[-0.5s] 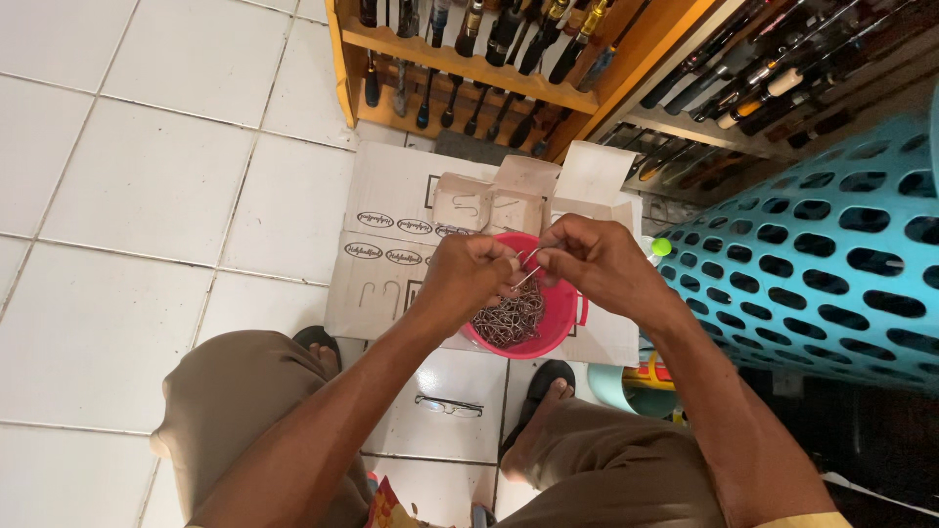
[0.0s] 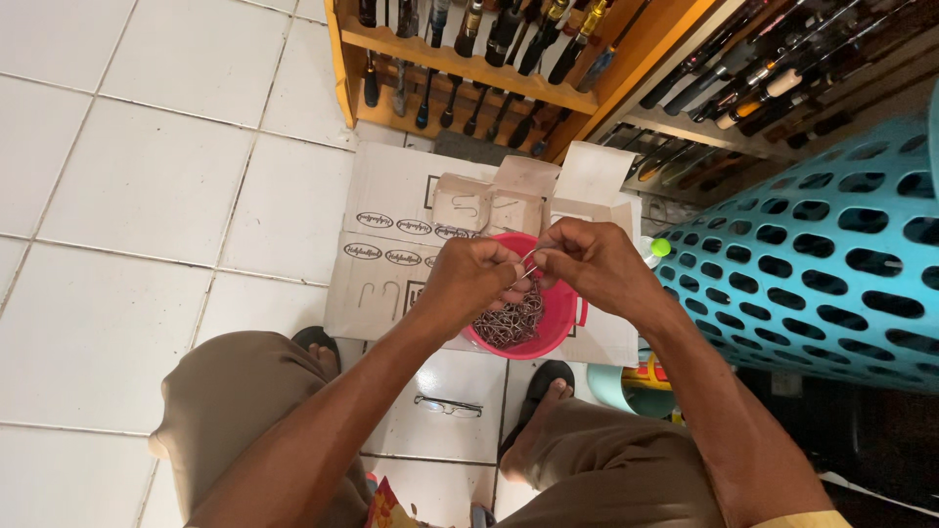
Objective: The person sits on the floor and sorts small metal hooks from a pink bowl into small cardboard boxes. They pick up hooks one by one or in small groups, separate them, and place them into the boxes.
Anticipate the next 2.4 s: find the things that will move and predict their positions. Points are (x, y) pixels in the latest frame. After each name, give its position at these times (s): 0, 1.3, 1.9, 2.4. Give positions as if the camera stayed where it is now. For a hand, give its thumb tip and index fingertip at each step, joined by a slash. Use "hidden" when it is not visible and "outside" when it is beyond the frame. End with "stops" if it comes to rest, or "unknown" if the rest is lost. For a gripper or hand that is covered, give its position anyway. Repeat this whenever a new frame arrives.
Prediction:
small bunch of metal hooks: (527, 267) (503, 238) stops
left hand: (522, 270)/(524, 268) (504, 244)/(508, 241) stops
right hand: (535, 259)/(530, 253) (522, 316)/(519, 308) (495, 294)/(494, 291) (488, 296)/(483, 297)

